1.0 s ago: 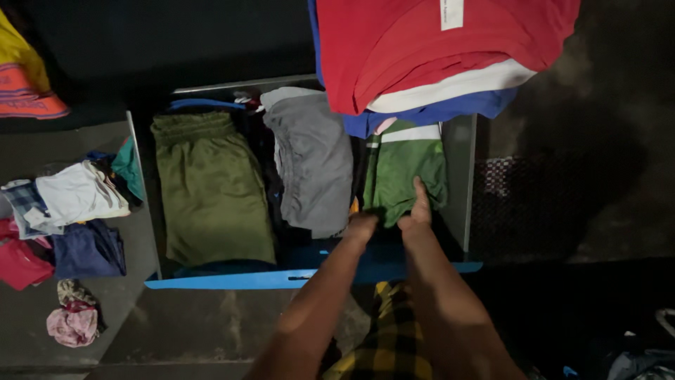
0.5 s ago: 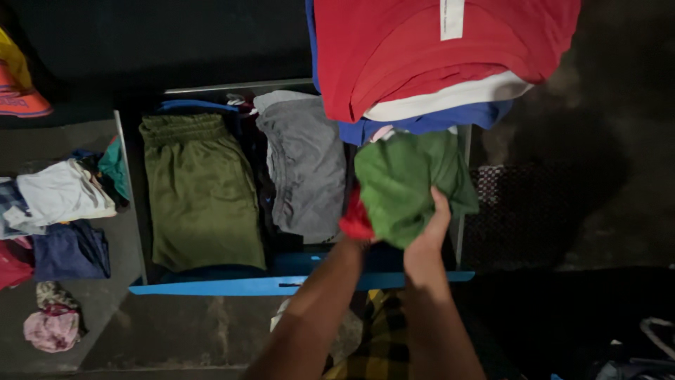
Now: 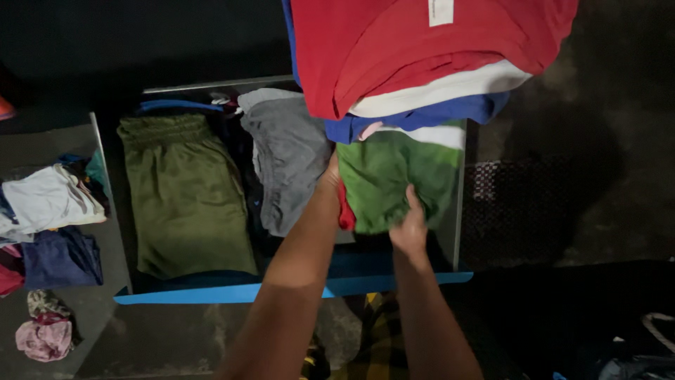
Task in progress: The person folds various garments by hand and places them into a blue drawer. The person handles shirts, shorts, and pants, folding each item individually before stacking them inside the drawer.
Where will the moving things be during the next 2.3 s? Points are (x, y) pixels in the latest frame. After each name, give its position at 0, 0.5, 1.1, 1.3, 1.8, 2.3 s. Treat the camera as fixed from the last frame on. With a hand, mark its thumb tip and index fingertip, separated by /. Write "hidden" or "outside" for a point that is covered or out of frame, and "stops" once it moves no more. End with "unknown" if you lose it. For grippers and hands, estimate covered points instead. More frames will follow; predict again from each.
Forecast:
folded clothes stack topped by green shorts with a white stripe: (399, 179) (403, 174) (409, 170) (409, 165) (393, 163) (393, 163)
left hand: (352, 125)/(378, 124) (375, 161)/(365, 132) (381, 158)/(390, 127) (384, 151)/(390, 121) (359, 214)/(360, 196) (182, 365)/(192, 333)
right hand: (412, 191)/(400, 179) (409, 186)/(403, 174) (391, 200)/(412, 164) (394, 199)/(414, 150) (350, 222)/(373, 183) (213, 353)/(163, 318)

